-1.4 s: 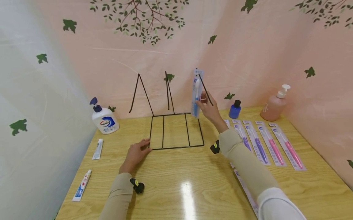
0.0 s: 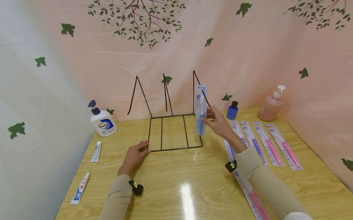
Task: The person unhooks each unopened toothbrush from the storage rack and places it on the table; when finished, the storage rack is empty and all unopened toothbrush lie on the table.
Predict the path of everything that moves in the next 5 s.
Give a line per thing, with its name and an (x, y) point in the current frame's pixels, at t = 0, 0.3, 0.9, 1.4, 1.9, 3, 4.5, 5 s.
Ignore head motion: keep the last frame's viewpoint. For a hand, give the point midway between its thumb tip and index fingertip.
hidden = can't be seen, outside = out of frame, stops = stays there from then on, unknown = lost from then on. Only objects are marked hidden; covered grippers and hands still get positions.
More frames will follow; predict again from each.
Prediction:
blue packaged toothbrush: (201, 110) (203, 114) (205, 121) (208, 125) (212, 129) (267, 158) hidden hidden
right hand: (202, 115) (204, 119) (207, 125) (209, 131) (214, 136) (269, 160) unknown

